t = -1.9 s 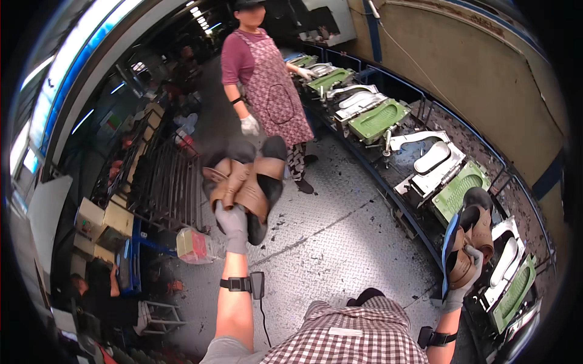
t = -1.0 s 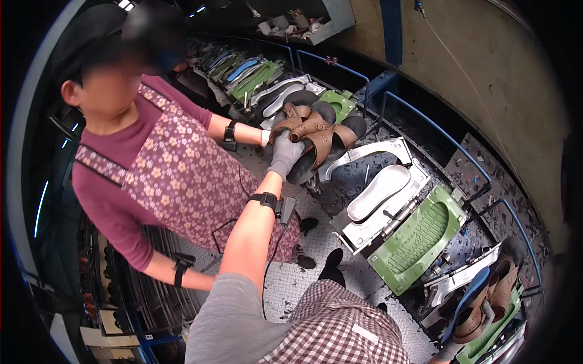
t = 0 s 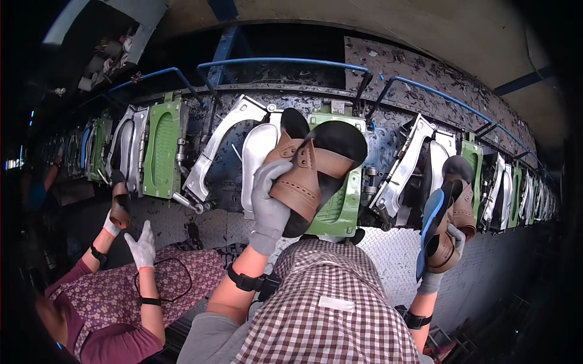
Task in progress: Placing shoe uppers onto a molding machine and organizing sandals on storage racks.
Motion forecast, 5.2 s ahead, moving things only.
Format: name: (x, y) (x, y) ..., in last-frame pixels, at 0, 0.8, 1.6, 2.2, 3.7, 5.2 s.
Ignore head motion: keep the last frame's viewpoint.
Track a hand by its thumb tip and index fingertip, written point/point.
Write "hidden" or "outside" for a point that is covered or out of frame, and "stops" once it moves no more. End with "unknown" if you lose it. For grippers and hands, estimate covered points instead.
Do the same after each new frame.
brown sandal upper with blue insole: (314, 175) (349, 183) (349, 183) (292, 220) (245, 175) (259, 165)
brown sandal upper with blue insole: (288, 141) (463, 197) stops
brown sandal upper with blue insole: (445, 223) (498, 220) (518, 203) hidden (515, 197) (515, 197)
left hand: (285, 181)/(286, 166) (444, 202)/(440, 194) (327, 209)/(309, 196) (298, 224)/(285, 214) (240, 196)/(246, 184) (417, 162)/(416, 165)
right hand: (438, 232)/(448, 227) (501, 230)/(503, 226) (517, 204)/(524, 198) (331, 238)/(327, 220) (250, 190)/(260, 179) (460, 224)/(458, 220)

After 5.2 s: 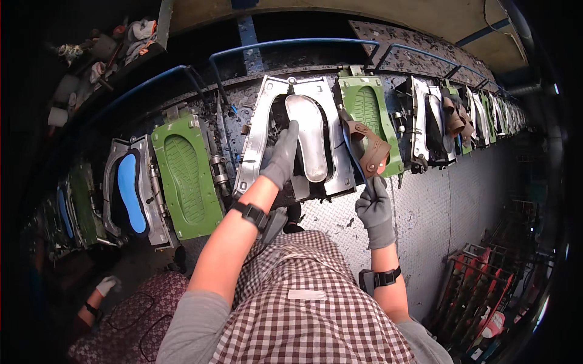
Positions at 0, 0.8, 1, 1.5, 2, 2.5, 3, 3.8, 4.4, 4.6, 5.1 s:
brown sandal upper with blue insole: (366, 148) (306, 165) (307, 164) (310, 134) (310, 134) (336, 133) stops
brown sandal upper with blue insole: (455, 121) (455, 121) (455, 121) (455, 121) (455, 121) (447, 125) (462, 104) (432, 142) (439, 128) (436, 129) (457, 128)
left hand: (288, 126)/(297, 128) (286, 170)/(299, 160) (300, 144)/(290, 138) (302, 118)/(283, 102) (318, 180)/(314, 179) (436, 141)/(426, 135) (436, 133)/(431, 131) (431, 132)/(426, 133) (441, 117)/(427, 112) (438, 123)/(427, 118) (482, 135)/(480, 128)
right hand: (378, 177)/(374, 173) (320, 191)/(316, 174) (321, 165)/(327, 147) (329, 133)/(326, 117) (414, 152)/(416, 143) (448, 145)/(447, 144) (465, 117)/(466, 110) (437, 141)/(431, 131) (443, 129)/(440, 117) (453, 148)/(451, 136) (492, 150)/(494, 153)

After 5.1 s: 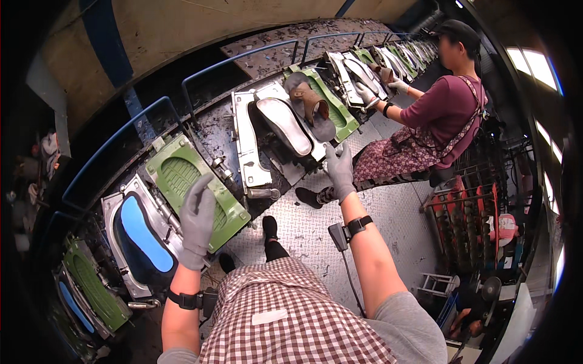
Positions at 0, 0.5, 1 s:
brown sandal upper with blue insole: (311, 106) (306, 94) (280, 129)
left hand: (206, 194)/(204, 178) (252, 118)/(260, 119) (264, 162)/(275, 155)
right hand: (323, 148)/(338, 144) (314, 116)/(314, 107) (291, 159)/(283, 154)

